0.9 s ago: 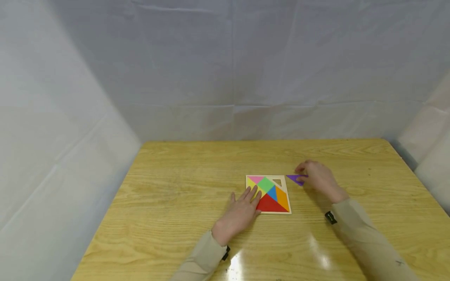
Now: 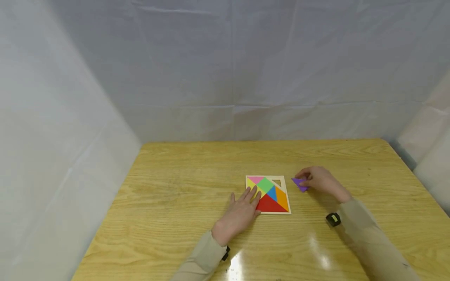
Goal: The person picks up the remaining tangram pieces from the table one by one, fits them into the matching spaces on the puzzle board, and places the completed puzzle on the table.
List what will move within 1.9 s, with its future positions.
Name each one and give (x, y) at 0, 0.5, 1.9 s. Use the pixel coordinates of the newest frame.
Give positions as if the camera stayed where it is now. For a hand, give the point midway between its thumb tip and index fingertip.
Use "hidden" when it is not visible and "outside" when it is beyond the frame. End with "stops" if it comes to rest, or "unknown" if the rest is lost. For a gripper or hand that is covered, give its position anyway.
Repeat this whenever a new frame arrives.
purple triangular tangram piece: (301, 183) (301, 179) (288, 174)

